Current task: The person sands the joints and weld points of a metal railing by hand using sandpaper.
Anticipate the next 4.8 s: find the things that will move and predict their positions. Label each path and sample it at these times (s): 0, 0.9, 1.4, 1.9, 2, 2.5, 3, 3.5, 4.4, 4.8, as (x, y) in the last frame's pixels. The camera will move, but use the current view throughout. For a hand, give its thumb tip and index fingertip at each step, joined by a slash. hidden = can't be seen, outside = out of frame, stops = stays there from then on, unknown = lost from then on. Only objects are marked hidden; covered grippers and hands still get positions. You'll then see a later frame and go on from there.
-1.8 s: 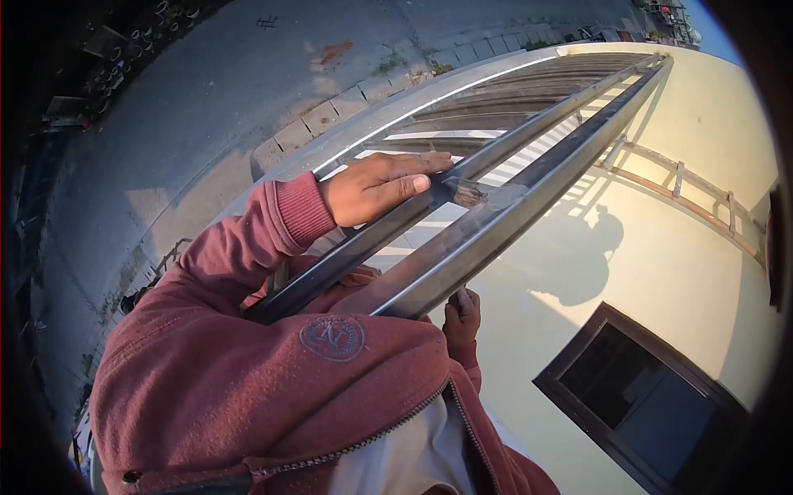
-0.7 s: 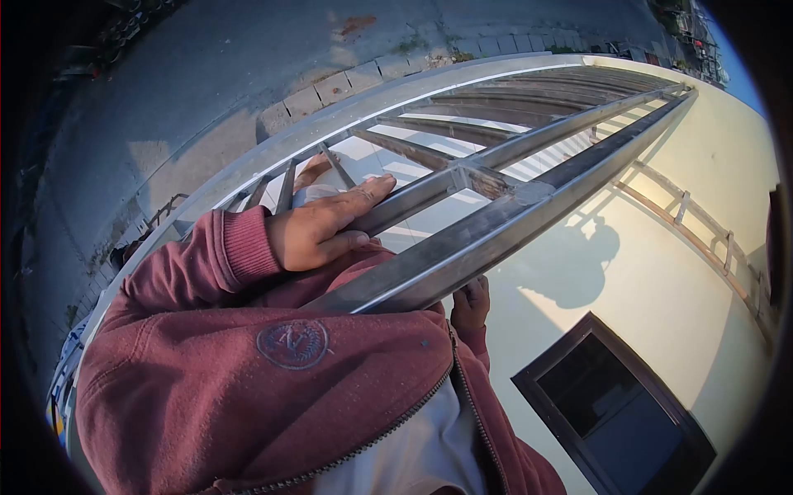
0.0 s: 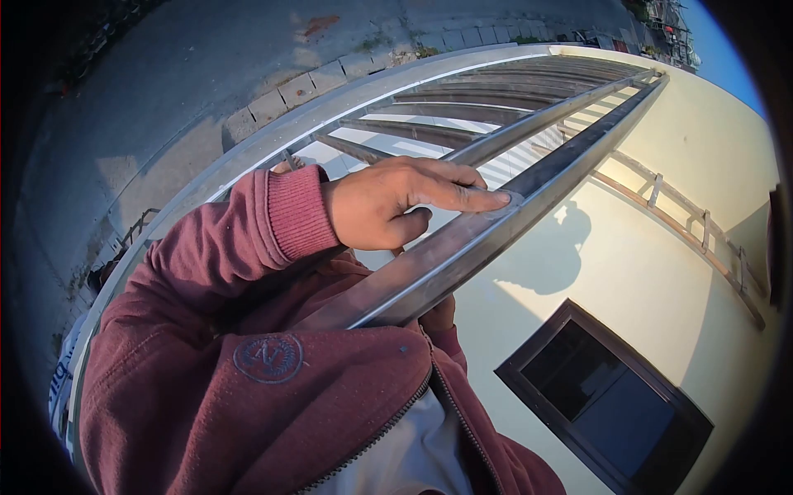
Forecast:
folded reddish-brown sandpaper: hidden (440, 205) (468, 202) (462, 209) (449, 215) (461, 213) (466, 208) (467, 210) (449, 218) (453, 208)
left hand: (413, 213)/(504, 202) (387, 320)/(479, 238) (393, 325)/(476, 223) (401, 330)/(485, 227) (402, 334)/(484, 231) (403, 331)/(489, 235) unknown
right hand: (423, 294)/(419, 277) (430, 212)/(434, 194) (456, 234)/(448, 188) (434, 242)/(444, 197) (414, 266)/(425, 207) (431, 251)/(444, 202) (430, 244)/(446, 196) (419, 255)/(443, 201) (403, 274)/(429, 207) (397, 255)/(438, 201)

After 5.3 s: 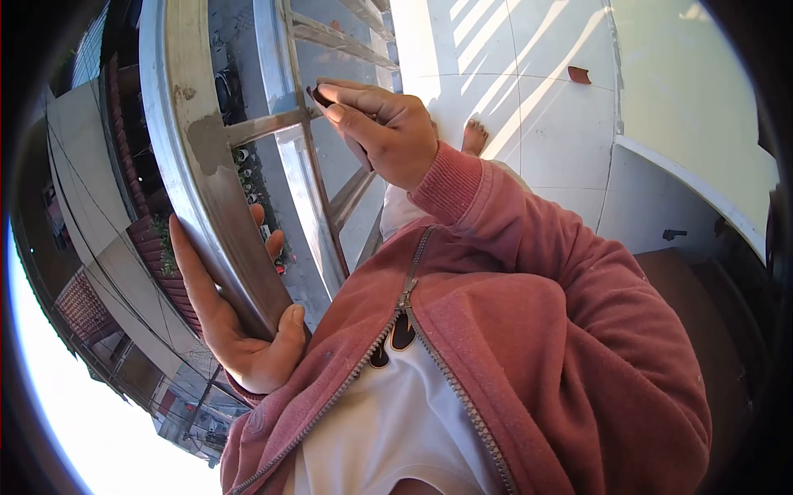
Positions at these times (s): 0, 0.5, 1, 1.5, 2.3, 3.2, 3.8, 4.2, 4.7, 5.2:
folded reddish-brown sandpaper: (325, 100) (322, 108) (308, 118) (319, 115) (301, 121) (329, 121) (300, 124) (298, 134) (304, 132) (308, 130)
left hand: (289, 313)/(171, 222) (291, 311)/(169, 219) (288, 301)/(170, 219) (291, 294)/(169, 219) (291, 291)/(169, 220) (286, 298)/(170, 217) (287, 304)/(167, 226) (291, 295)/(174, 220) stops
right hand: (330, 117)/(324, 88) (319, 110)/(312, 94) (301, 115)/(304, 101) (302, 115)/(315, 104) (285, 107)/(299, 96) (299, 110)/(312, 99) (283, 110)/(294, 100) (280, 119)/(296, 109) (289, 118)/(303, 107) (289, 117)/(309, 108)

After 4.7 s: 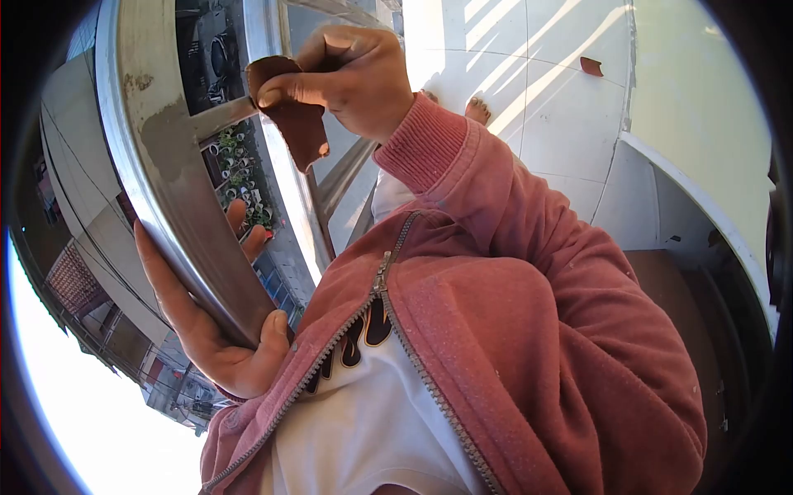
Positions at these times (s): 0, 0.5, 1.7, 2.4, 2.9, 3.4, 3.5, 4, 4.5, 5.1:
folded reddish-brown sandpaper: (291, 114) (296, 111) (379, 85) (323, 111) (320, 113) (327, 107) (320, 113) (317, 111) (321, 110) (313, 110)
right hand: (274, 98)/(291, 85) (274, 96)/(298, 86) (367, 66)/(380, 64) (313, 83)/(319, 75) (313, 94)/(320, 86) (309, 92)/(319, 84) (319, 82)/(333, 75) (309, 95)/(322, 83) (311, 94)/(331, 86) (303, 96)/(318, 83)

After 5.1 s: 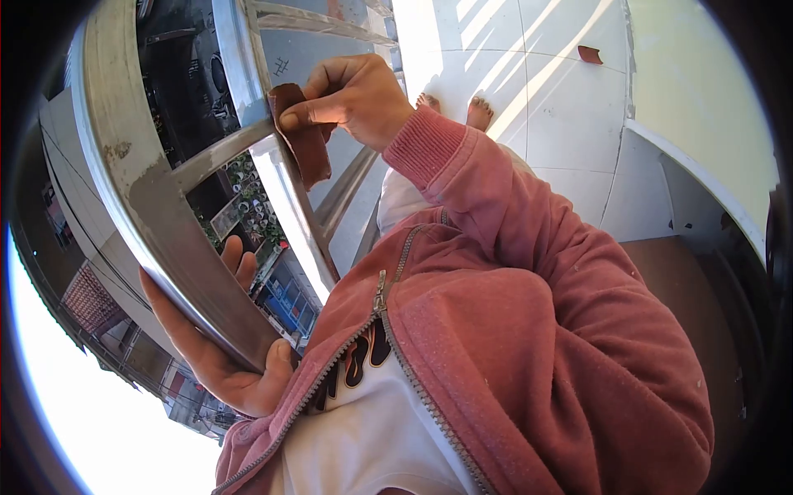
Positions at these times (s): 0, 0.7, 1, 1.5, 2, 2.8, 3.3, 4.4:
folded reddish-brown sandpaper: (301, 136) (306, 137) (319, 123) (325, 123) (303, 133) (304, 162) (298, 148) (437, 162)
right hand: (289, 124)/(303, 109) (291, 120)/(311, 108) (300, 110)/(318, 101) (305, 106)/(324, 98) (297, 103)/(315, 97) (287, 141)/(307, 129) (285, 130)/(306, 119) (447, 147)/(449, 141)

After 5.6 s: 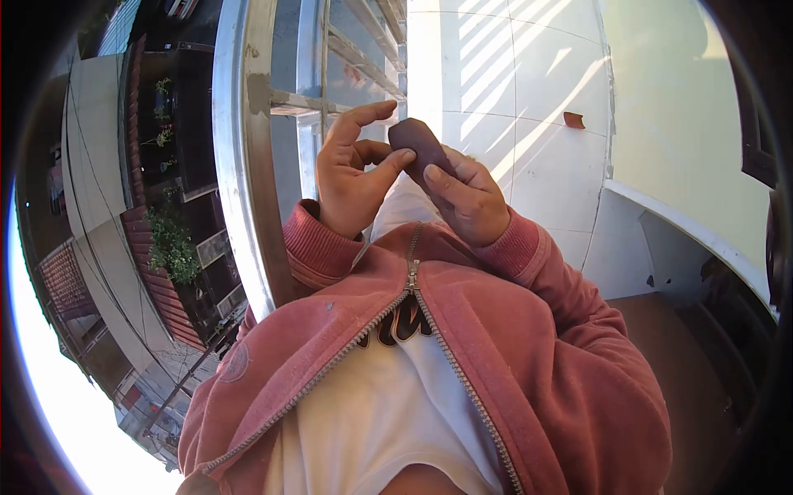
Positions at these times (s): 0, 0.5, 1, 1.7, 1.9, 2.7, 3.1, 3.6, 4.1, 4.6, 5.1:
folded reddish-brown sandpaper: (420, 151) (326, 99) (331, 118) (326, 117) (327, 86) (322, 77) (318, 123) (317, 98) (314, 95) (313, 136) (314, 138)
left hand: (410, 161)/(399, 111) (335, 221)/(291, 173) (353, 212)/(295, 177) (337, 217)/(293, 172) (338, 226)/(296, 180) (332, 229)/(297, 179) (331, 231)/(294, 180) (335, 234)/(290, 188) (333, 241)/(290, 193) (336, 234)/(295, 183) (335, 230)/(290, 184)
right hand: (427, 174)/(407, 142) (321, 134)/(328, 92) (327, 143)/(334, 109) (326, 146)/(325, 114) (328, 119)/(326, 91) (321, 105)/(325, 68) (328, 151)/(322, 116) (328, 129)/(326, 90) (327, 128)/(322, 88) (332, 154)/(326, 117) (332, 158)/(323, 123)

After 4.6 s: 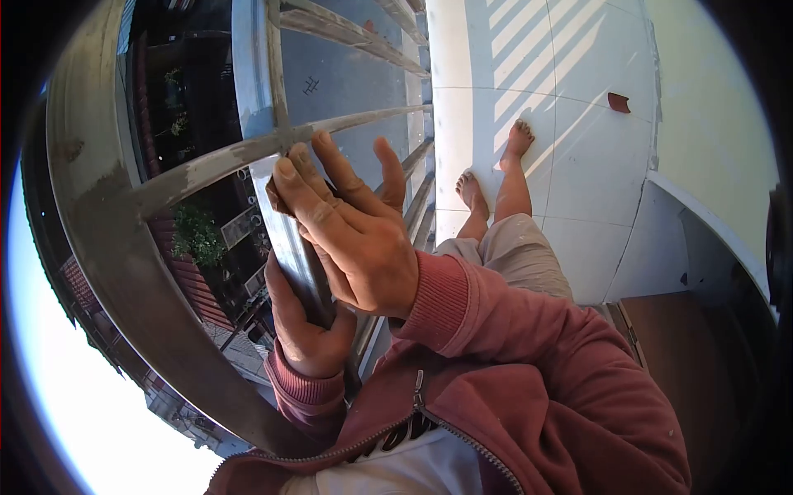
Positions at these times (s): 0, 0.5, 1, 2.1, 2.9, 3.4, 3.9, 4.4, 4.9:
folded reddish-brown sandpaper: (278, 193) (278, 199) (288, 184) (273, 82) (264, 84) (266, 133) (280, 122) (487, 184) (488, 223)
left hand: (340, 300)/(276, 241) (339, 298)/(269, 244) (344, 298)/(274, 247) (335, 307)/(271, 244) (335, 308)/(277, 240) (333, 308)/(275, 243) (335, 310)/(276, 242) (318, 235)/(228, 168) (303, 137)/(216, 97)
right hand: (315, 213)/(292, 160) (314, 223)/(285, 174) (317, 217)/(292, 166) (304, 126)/(278, 66) (300, 124)/(278, 75) (302, 157)/(281, 97) (310, 156)/(289, 103) (511, 215)/(495, 180) (506, 245)/(493, 221)

